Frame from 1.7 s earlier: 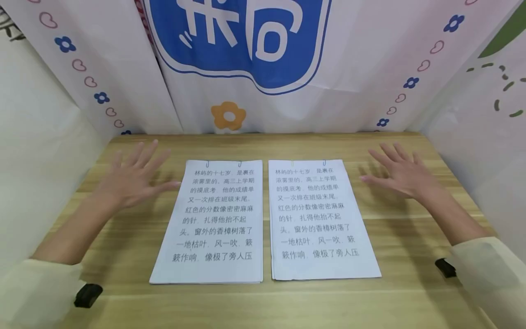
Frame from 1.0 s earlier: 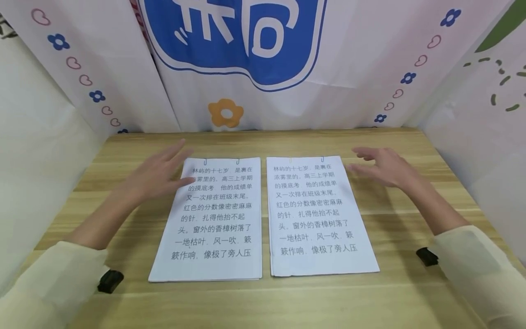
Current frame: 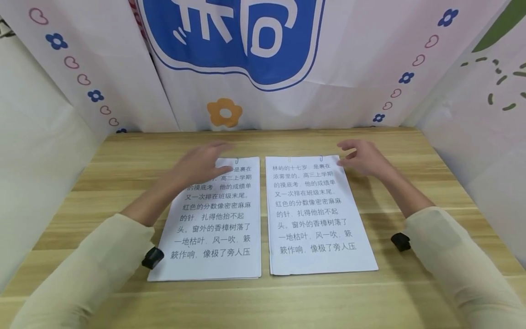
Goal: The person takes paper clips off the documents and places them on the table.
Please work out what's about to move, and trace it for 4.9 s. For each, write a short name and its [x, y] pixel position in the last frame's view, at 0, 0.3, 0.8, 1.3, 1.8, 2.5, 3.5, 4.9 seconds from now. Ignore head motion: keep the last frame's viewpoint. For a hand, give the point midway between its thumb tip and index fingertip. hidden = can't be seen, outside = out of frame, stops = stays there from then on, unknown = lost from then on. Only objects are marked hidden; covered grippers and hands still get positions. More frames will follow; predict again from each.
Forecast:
left hand: [226, 157] [240, 158] [256, 160] [262, 157] [264, 156] [265, 160] [265, 154] [265, 154]

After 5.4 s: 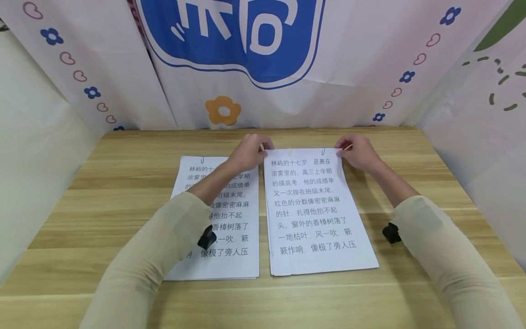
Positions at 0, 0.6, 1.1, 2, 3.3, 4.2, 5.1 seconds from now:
right hand: [330, 150] [331, 149] [333, 149] [322, 146] [321, 145] [323, 144] [324, 141]

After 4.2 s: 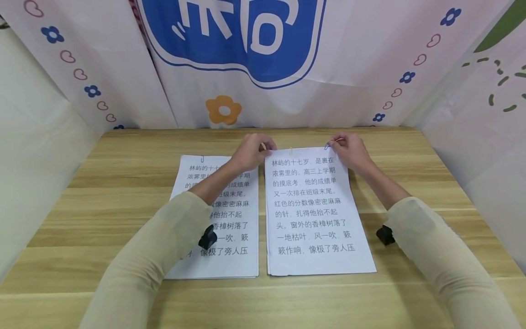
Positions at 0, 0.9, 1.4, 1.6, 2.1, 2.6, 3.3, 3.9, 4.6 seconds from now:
dark paper clip: [327, 147] [328, 145] [332, 142] [332, 142] [332, 142] [339, 143] stops
right hand: [323, 144] [324, 141] [327, 139] [329, 138] [329, 140] [335, 140] stops

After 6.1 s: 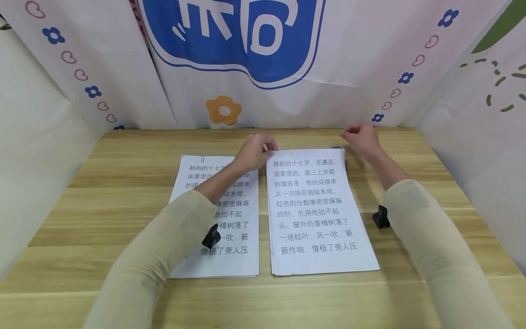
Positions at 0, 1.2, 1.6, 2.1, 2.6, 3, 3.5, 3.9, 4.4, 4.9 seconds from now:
right hand: [334, 133] [300, 141] [292, 144] [287, 149] stops

